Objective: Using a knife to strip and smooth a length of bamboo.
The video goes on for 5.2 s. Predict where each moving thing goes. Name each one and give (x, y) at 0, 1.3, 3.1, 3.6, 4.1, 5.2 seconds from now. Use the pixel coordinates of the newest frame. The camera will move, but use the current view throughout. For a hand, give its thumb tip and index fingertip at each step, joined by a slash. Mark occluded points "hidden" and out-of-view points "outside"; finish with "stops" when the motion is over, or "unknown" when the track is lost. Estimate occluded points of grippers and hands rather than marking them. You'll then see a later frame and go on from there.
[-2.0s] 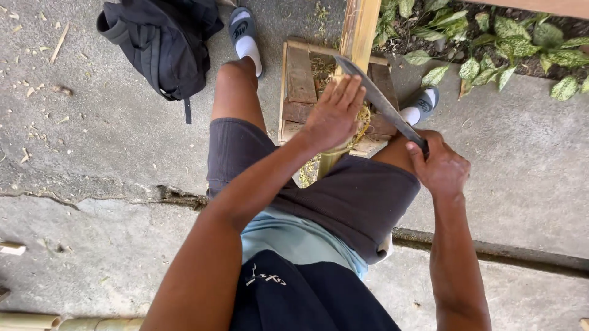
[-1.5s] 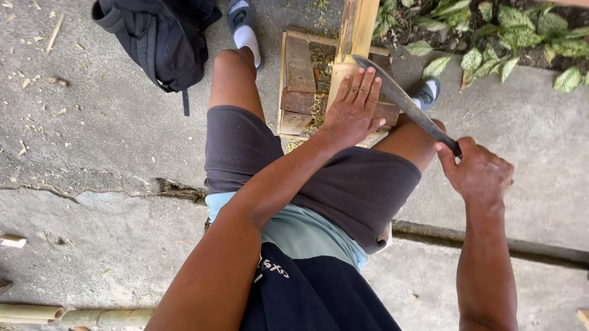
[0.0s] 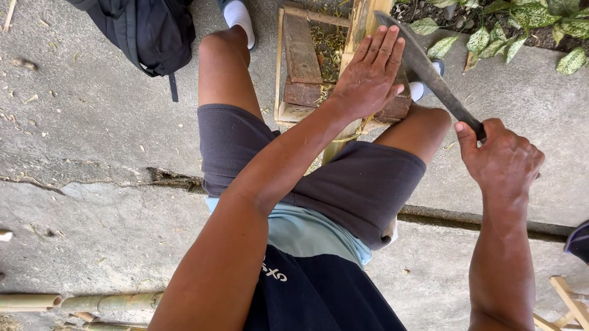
long dark machete knife: (445, 96) (453, 25) hidden hidden (389, 5) outside
left hand: (404, 85)/(398, 36) (427, 1)/outside unknown
right hand: (460, 127)/(485, 143) (468, 59)/(492, 69) unknown

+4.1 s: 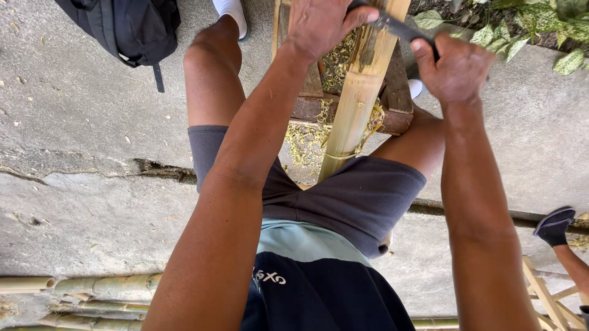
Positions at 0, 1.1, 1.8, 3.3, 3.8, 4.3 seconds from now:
long dark machete knife: (401, 29) outside outside hidden hidden outside
right hand: (419, 47)/(439, 66) outside/(463, 23) (426, 12)/(446, 35) outside unknown

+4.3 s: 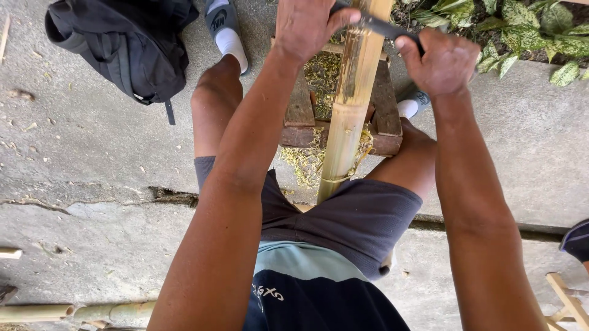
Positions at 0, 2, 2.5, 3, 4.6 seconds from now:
long dark machete knife: (387, 29) outside outside outside hidden
right hand: (405, 41)/(427, 57) (399, 1)/(425, 8) unknown

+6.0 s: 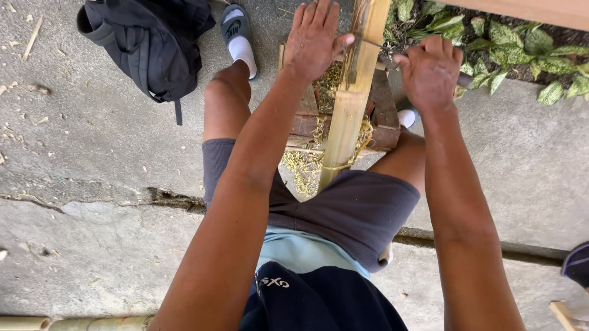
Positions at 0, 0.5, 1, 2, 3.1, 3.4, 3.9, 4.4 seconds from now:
long dark machete knife: (382, 50) (380, 52) (371, 66) (371, 109) (396, 69) outside outside outside
left hand: (350, 39)/(330, 3) (343, 43)/(324, 23) (340, 66)/(318, 53) (347, 99)/(323, 85) (369, 59)/(341, 44) outside unknown
right hand: (392, 59)/(412, 59) (390, 63)/(409, 74) (380, 79)/(402, 91) (384, 114)/(400, 124) (400, 78)/(419, 92) outside/(445, 18) outside outside

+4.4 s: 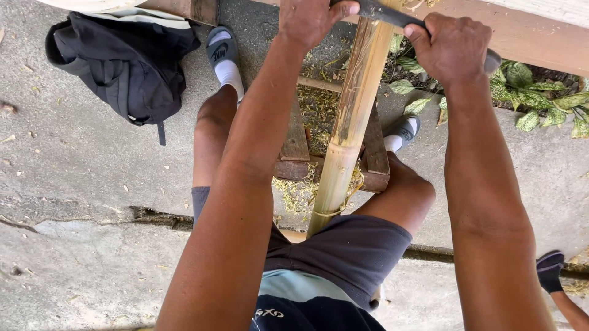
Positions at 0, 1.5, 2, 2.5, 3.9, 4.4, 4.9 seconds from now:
long dark machete knife: (396, 17) (382, 76) (431, 0) (399, 39) (384, 76) (435, 18) (389, 49)
right hand: (406, 30)/(428, 47) (395, 85)/(418, 101) (421, 0)/(443, 2) (410, 51)/(433, 66) (390, 84)/(414, 101) (419, 14)/(439, 23) (396, 59)/(424, 76)

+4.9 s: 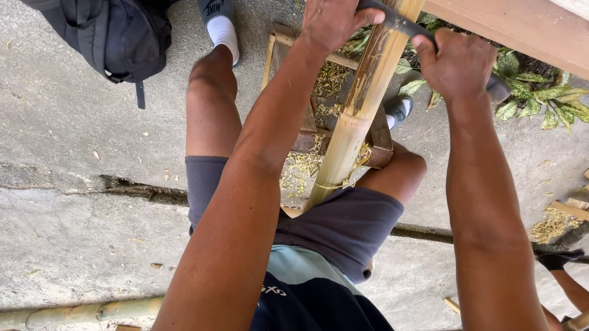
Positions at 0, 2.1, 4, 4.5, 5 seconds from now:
long dark machete knife: (410, 28) (395, 22) (385, 28) (365, 88) (385, 38)
right hand: (416, 41)/(439, 64) (406, 31)/(431, 49) (395, 41)/(420, 60) (371, 94)/(392, 110) unknown

